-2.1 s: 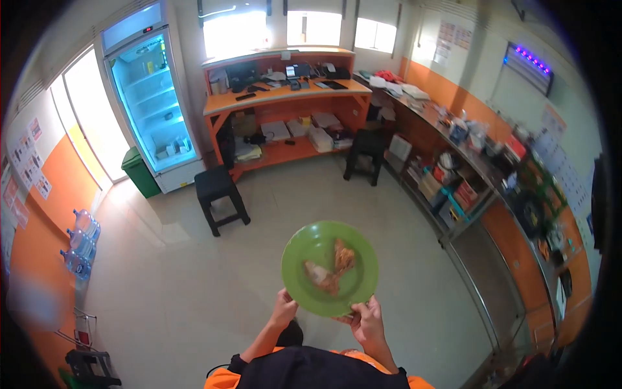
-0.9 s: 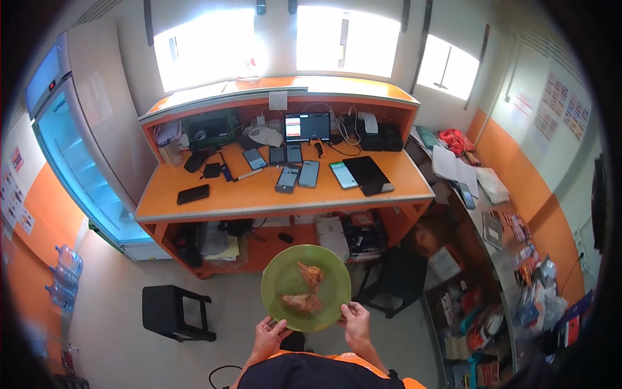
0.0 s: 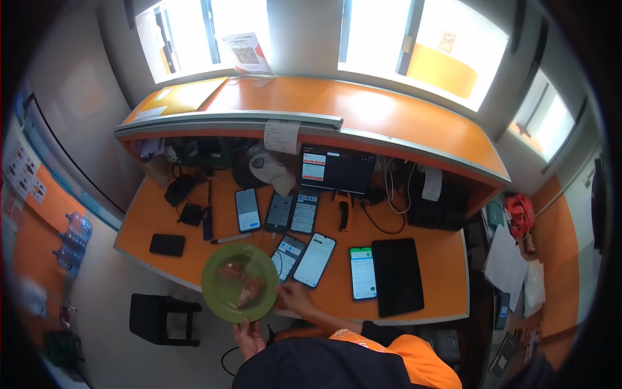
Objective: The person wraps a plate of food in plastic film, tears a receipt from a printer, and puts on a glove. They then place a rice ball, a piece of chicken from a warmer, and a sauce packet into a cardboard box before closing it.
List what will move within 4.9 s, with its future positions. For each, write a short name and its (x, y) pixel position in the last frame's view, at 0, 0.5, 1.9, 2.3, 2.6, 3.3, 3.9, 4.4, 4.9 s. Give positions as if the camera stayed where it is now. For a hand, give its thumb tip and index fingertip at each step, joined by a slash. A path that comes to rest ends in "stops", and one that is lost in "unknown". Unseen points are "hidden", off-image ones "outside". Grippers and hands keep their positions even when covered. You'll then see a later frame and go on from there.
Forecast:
green plate with chicken: (240, 282) (228, 281) (219, 276) stops
white printed receipt: (431, 184) (431, 184) (447, 190) (480, 188) (465, 214) (476, 259) (391, 276) (345, 273) (378, 232)
left hand: (245, 317)/(238, 309) (233, 311)/(229, 311) (409, 227)/(410, 218) (434, 202)/(436, 187) (422, 205)/(428, 189) (461, 258)/(460, 253) (398, 255)/(395, 253) (341, 254)/(340, 254) (313, 239)/(313, 243)
right hand: (276, 284)/(275, 288) (329, 191)/(325, 178) (451, 196)/(458, 175) (493, 190)/(504, 179) (484, 242)/(492, 234) (508, 248)/(515, 246) (406, 257)/(408, 256) (376, 252)/(378, 246) (403, 212)/(404, 218)

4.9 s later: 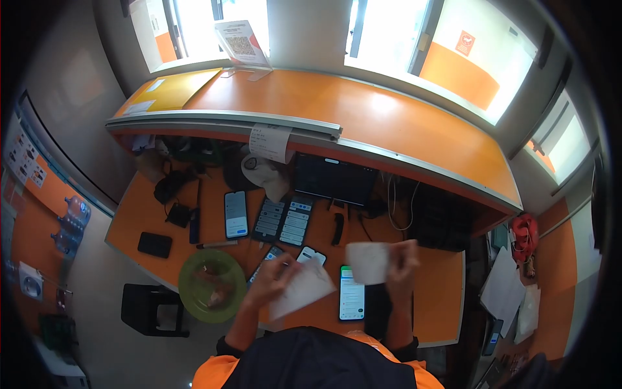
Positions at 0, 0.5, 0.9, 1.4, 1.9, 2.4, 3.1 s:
white printed receipt: (369, 263) (370, 237) hidden hidden hidden hidden (430, 336)
torn receipt half: (303, 289) (288, 227) (222, 286) (270, 194) (299, 159) (314, 160) hidden
left hand: (296, 266)/(296, 269) (284, 197)/(284, 203) (213, 263)/(215, 266) (257, 173)/(263, 176) (281, 132)/(285, 141) (311, 148)/(310, 129) (305, 149)/(293, 121)
right hand: (401, 244)/(401, 251) (380, 208)/(379, 188) (271, 146)/(262, 122) (339, 160)/(333, 121) (319, 168)/(308, 136) (327, 167)/(325, 135) (465, 343)/(503, 307)

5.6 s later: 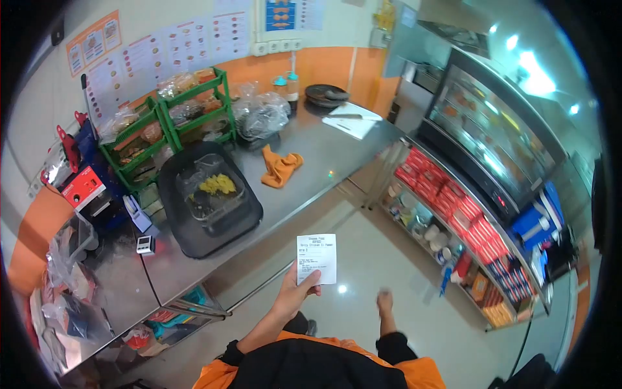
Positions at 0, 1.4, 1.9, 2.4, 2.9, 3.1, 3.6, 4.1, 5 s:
white printed receipt: (317, 259) (269, 199) stops
red and white cardboard box: hidden hidden hidden hidden (461, 236) (459, 234) (447, 227) (423, 187) (353, 147)
left hand: (317, 270)/(315, 257) (299, 198)/(301, 212) (364, 193)/(361, 199) (451, 245)/(448, 245) (418, 282)/(412, 283) (421, 278)/(413, 277) (455, 218)/(437, 210) (423, 176)/(411, 177) (345, 128)/(345, 124)
right hand: (377, 295)/(377, 291) (287, 160)/(285, 154) (420, 252)/(419, 256) (466, 240)/(470, 237) (458, 225)/(458, 223) (457, 228)/(458, 226) (462, 223)/(461, 222) (456, 174)/(456, 166) (373, 119)/(372, 108)

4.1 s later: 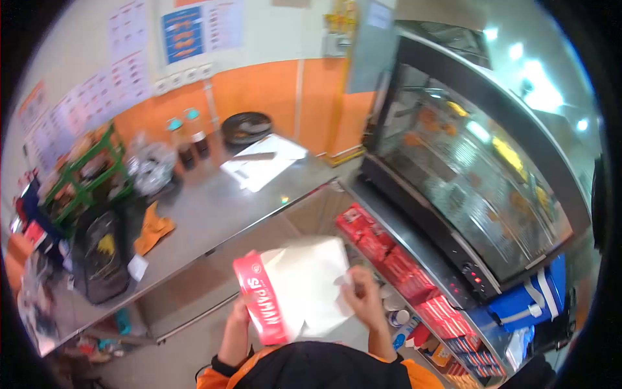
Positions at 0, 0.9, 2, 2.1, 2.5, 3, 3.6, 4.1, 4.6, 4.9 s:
red and white cardboard box: (292, 290) (205, 220) (209, 193) stops
left hand: (259, 290)/(264, 277) (180, 202)/(185, 195) (137, 239)/(133, 233) (129, 244)/(127, 240) (93, 252)/(92, 246) (108, 233)/(109, 226) (103, 219)/(114, 207) (119, 194)/(134, 178) (249, 164)/(273, 156) (351, 187)/(373, 190)
right hand: (341, 287)/(347, 272) (216, 186)/(213, 171) (163, 164)/(164, 166) (128, 183)/(128, 182) (119, 187)/(118, 179) (116, 218)/(108, 201) (134, 245)/(124, 228) (158, 230)/(148, 214) (267, 209)/(269, 200) (343, 235)/(348, 229)

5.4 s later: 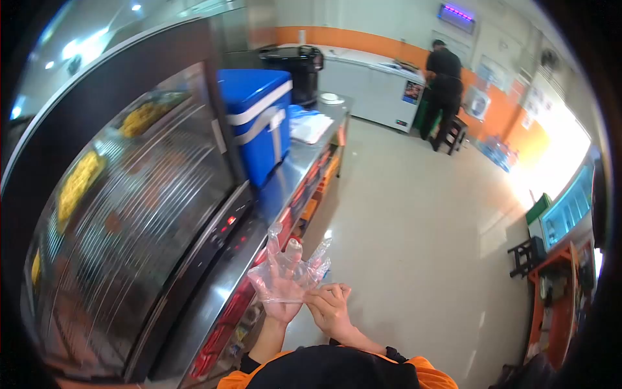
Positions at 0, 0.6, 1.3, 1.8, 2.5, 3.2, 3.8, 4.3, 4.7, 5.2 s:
blue cooler lid: (253, 86) (253, 86) (239, 79) (172, 80) (154, 139) (193, 59) (226, 92) (226, 92) hidden hidden
wrapped white rice ball: hidden hidden hidden (249, 87) (235, 160) (240, 87) (317, 82) (362, 226) (374, 348) outside
left hand: (248, 273)/(272, 243) (304, 128)/(327, 116) (280, 75)/(273, 65) (229, 52)/(221, 40) (213, 85)/(202, 76) (250, 21)/(248, 15) (305, 65)/(295, 62) (364, 223)/(352, 244) (385, 352)/(373, 353) outside
right hand: (306, 304)/(305, 298) (343, 184)/(340, 175) (264, 68)/(271, 76) (228, 75)/(227, 82) (233, 150)/(229, 158) (250, 91)/(234, 94) (320, 77)/(301, 79) (357, 224)/(340, 235) (363, 363)/(358, 370) outside

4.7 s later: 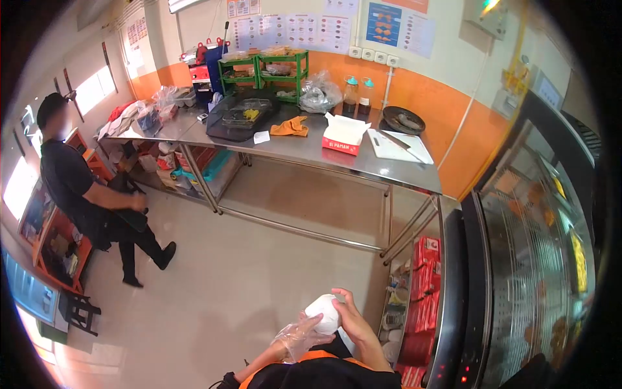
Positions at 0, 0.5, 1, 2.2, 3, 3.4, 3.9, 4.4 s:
wrapped white rice ball: (324, 314) (366, 164) (338, 141) hidden hidden hidden (380, 99) hidden
sliding glass warmer door: hidden hidden hidden (537, 208) (551, 244) (541, 215) (522, 181) (502, 172)
fried chicken piece: hidden hidden hidden (532, 172) (532, 186) (495, 147) (416, 111) (352, 125)
left hand: (321, 310)/(320, 308) (339, 167)/(343, 176) (322, 134)/(335, 145) (493, 151)/(495, 152) (539, 194)/(539, 190) (496, 144)/(499, 157) (409, 104)/(419, 116) (354, 133)/(355, 125)
right hand: (336, 297)/(334, 289) (370, 152)/(368, 153) (337, 135)/(335, 134) (513, 191)/(513, 194) (525, 229)/(522, 231) (516, 201)/(514, 205) (499, 165)/(500, 170) (460, 168)/(463, 173)

